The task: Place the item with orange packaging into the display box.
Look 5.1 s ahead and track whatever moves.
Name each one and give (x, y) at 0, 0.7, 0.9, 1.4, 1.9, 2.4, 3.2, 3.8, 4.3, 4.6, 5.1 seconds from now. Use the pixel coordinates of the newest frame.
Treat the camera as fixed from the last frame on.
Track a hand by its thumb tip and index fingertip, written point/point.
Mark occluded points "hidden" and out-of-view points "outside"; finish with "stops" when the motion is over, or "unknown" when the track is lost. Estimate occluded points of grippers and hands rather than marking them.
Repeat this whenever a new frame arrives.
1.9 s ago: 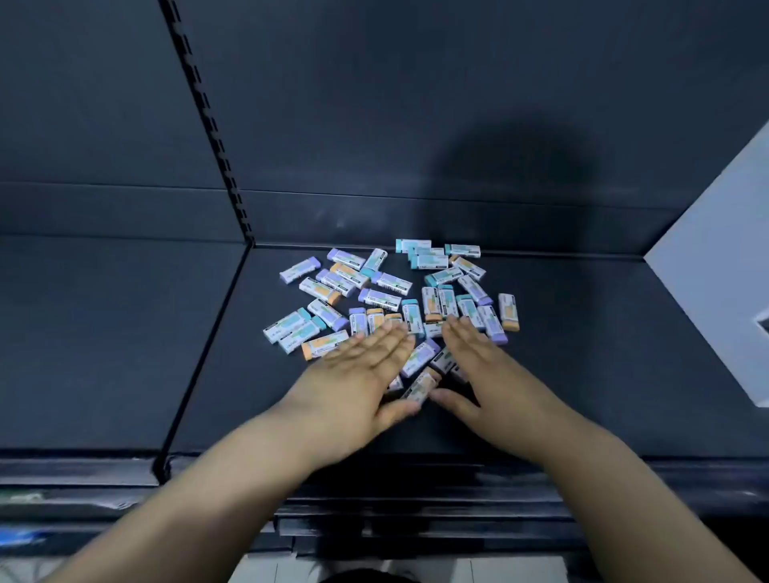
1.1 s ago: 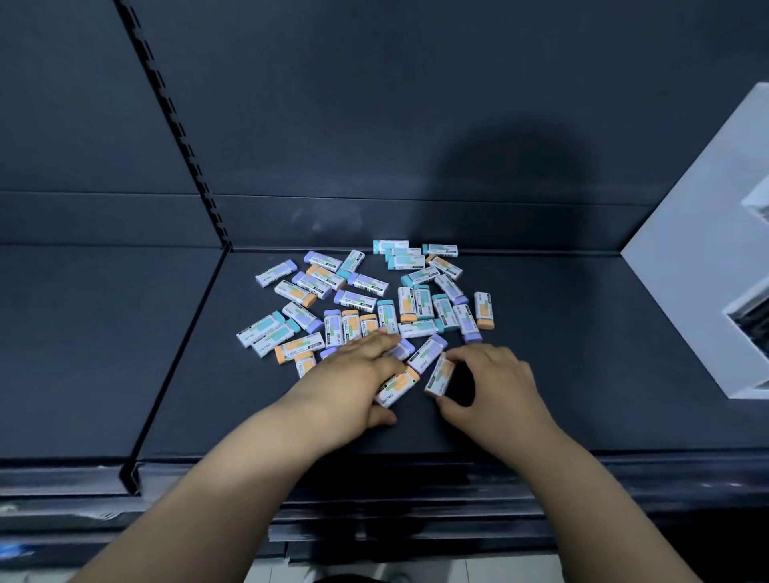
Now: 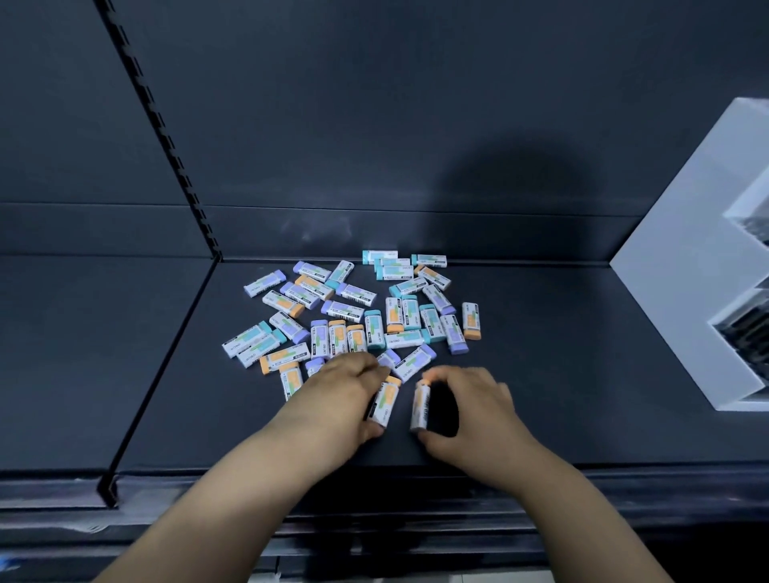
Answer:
orange eraser in white sleeve: (384, 402) (388, 402) (370, 400) (72, 430) outside outside outside outside outside outside outside
orange eraser in white sleeve: (421, 405) (419, 408) (393, 397) (102, 431) outside outside outside outside outside outside outside
left hand: (390, 417)/(400, 350) (400, 432)/(399, 363) (385, 439)/(374, 361) (90, 484)/(100, 369) outside outside outside outside outside outside outside
right hand: (412, 428)/(417, 377) (403, 442)/(402, 376) (380, 433)/(377, 360) (73, 475)/(113, 374) outside outside outside outside outside outside outside

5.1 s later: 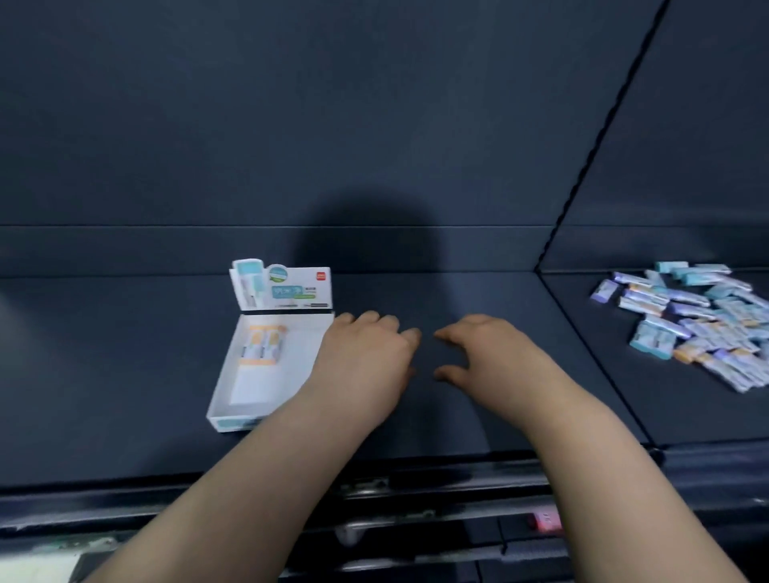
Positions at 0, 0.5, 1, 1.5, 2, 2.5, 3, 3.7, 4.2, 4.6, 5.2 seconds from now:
orange eraser in white sleeve: (693, 349) (693, 349) (693, 349) (693, 349) (694, 349) (691, 360) (706, 384) (716, 382) (597, 383) (469, 410) (442, 412)
orange eraser in white sleeve: (723, 373) (723, 373) (723, 373) (723, 373) (722, 379) (738, 376) (723, 376) (724, 375) (617, 380) (498, 405) (464, 398)
left hand: (420, 353)/(421, 318) (634, 396)/(622, 338) (644, 384)/(638, 346) (698, 375)/(683, 348) (693, 357)/(673, 339) (671, 357)/(672, 352) (719, 379)/(671, 355) (737, 395)/(697, 349) (608, 419)/(587, 356) (476, 454)/(462, 378) (457, 455)/(434, 384)
right hand: (424, 366)/(426, 321) (648, 412)/(638, 356) (695, 405)/(696, 366) (721, 372)/(730, 363) (741, 366)/(720, 358) (745, 386)/(713, 347) (736, 387)/(695, 336) (739, 389)/(702, 354) (620, 406)/(597, 354) (497, 437)/(480, 373) (462, 437)/(448, 372)

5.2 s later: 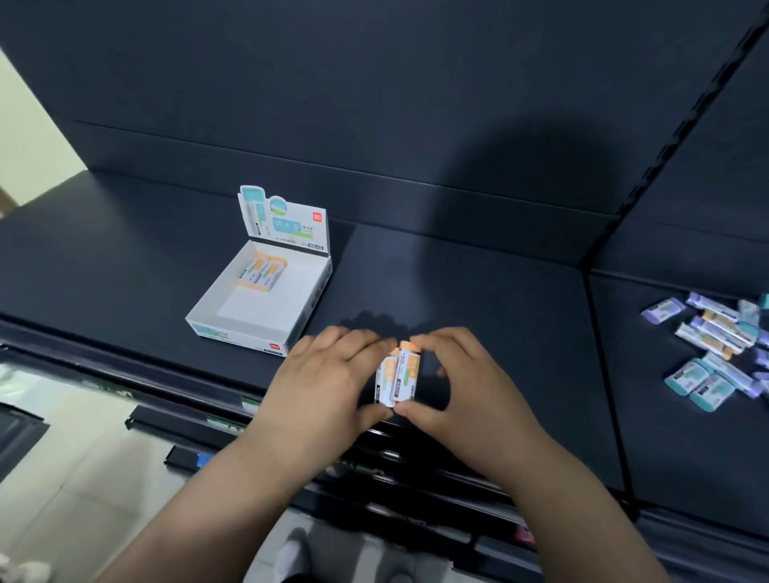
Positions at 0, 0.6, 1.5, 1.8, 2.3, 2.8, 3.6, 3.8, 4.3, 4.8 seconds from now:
orange eraser in white sleeve: (386, 379) (255, 271) (284, 276) (281, 275) (284, 276) (286, 276) (288, 277) (288, 277) (288, 277) hidden
orange eraser in white sleeve: (406, 371) (288, 287) (297, 277) (294, 278) (295, 277) (299, 278) (305, 281) (305, 281) (305, 281) hidden
left hand: (387, 424)/(388, 350) (256, 300)/(262, 242) (287, 289)/(297, 260) (282, 282)/(292, 265) (284, 282)/(293, 264) (294, 276)/(310, 242) (569, 387)/(575, 320) (575, 377)/(582, 314) (621, 378)/(632, 321) outside
right hand: (390, 408)/(400, 341) (274, 314)/(296, 259) (293, 292)/(299, 261) (288, 290)/(299, 269) (300, 285)/(300, 273) (292, 280)/(308, 249) (576, 399)/(590, 349) (591, 398)/(611, 348) (666, 401)/(692, 360) outside

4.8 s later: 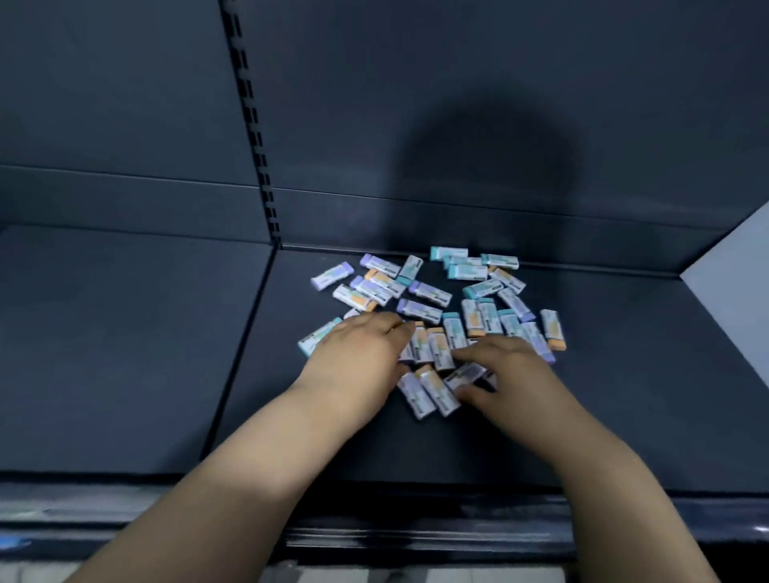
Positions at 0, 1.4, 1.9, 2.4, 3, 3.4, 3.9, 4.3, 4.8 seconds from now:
orange eraser in white sleeve: (437, 391) (413, 341) (369, 370) (359, 380) (326, 403) (323, 408) (304, 400) (261, 410) outside
orange eraser in white sleeve: (421, 344) (421, 344) (417, 331) (419, 336) (362, 398) (346, 402) (327, 398) (293, 408) (14, 405)
left hand: (413, 356)/(422, 305) (429, 362)/(413, 288) (383, 386)/(382, 316) (372, 397)/(374, 328) (338, 425)/(346, 354) (335, 433)/(341, 360) (320, 423)/(325, 352) (276, 440)/(270, 361) outside
right hand: (452, 383)/(446, 341) (416, 354)/(427, 349) (402, 359)/(403, 299) (405, 359)/(410, 309) (353, 421)/(355, 362) (326, 422)/(334, 361) (307, 424)/(313, 352) (279, 439)/(277, 363) outside

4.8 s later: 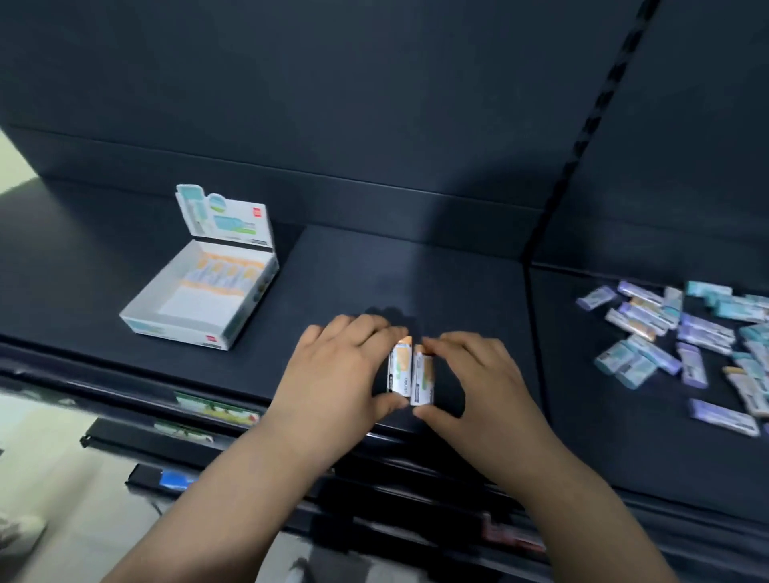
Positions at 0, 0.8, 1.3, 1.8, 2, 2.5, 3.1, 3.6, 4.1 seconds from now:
orange eraser in white sleeve: (400, 367) (281, 303) (209, 272) (142, 282) (147, 291) (145, 293) hidden hidden (172, 295)
orange eraser in white sleeve: (423, 376) (307, 302) (267, 284) (227, 276) (237, 276) (242, 272) (232, 269) (250, 277) (283, 287)
left hand: (401, 412)/(399, 336) (292, 354)/(296, 289) (227, 314)/(229, 258) (174, 312)/(194, 269) (169, 315)/(187, 288) (169, 307)/(191, 286) (173, 303)/(191, 283) (190, 309)/(203, 285) (218, 311)/(235, 285)
right hand: (412, 407)/(415, 335) (300, 331)/(306, 266) (261, 312)/(270, 253) (231, 292)/(238, 246) (249, 284)/(252, 254) (253, 283)/(256, 269) (218, 284)/(245, 264) (246, 291)/(259, 271) (281, 303)/(290, 280)

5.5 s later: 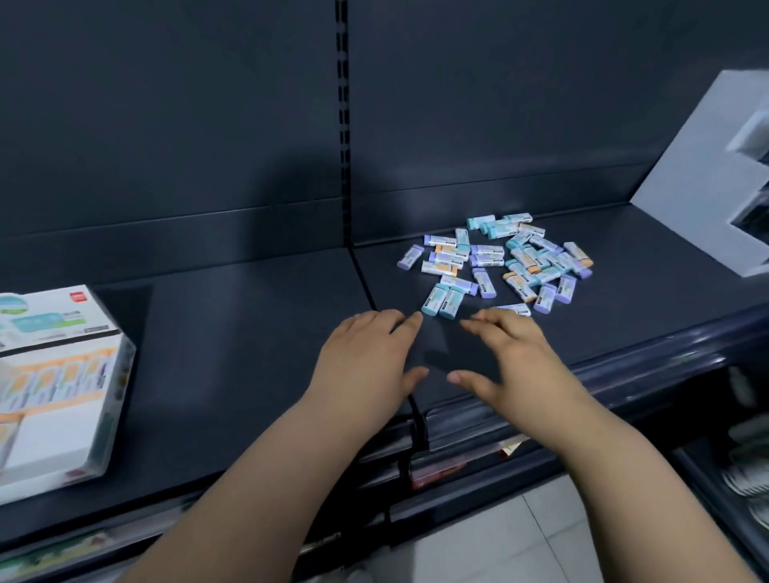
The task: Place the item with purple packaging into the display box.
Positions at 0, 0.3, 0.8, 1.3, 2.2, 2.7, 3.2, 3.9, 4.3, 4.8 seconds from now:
orange eraser in white sleeve: (519, 286) (519, 286) hidden hidden (536, 275) (544, 241) (471, 267) (458, 278) (464, 314) (466, 324)
orange eraser in white sleeve: (451, 251) (451, 251) (451, 251) (451, 251) (451, 251) (451, 251) (448, 251) (459, 249) (468, 328) (467, 333)
left hand: (433, 355)/(425, 291) (419, 343)/(414, 284) (458, 302)/(448, 251) (546, 269)/(527, 230) (501, 270)/(483, 256) (533, 270)/(507, 223) (460, 298)/(444, 261) (456, 306)/(427, 257) (464, 344)/(448, 293) (475, 350)/(450, 305)
right hand: (443, 371)/(457, 308) (430, 351)/(448, 294) (467, 304)/(472, 263) (544, 275)/(529, 244) (519, 302)/(491, 267) (526, 280)/(515, 237) (463, 246)/(445, 237) (469, 255)/(446, 232) (468, 327)/(459, 315) (479, 351)/(446, 313)

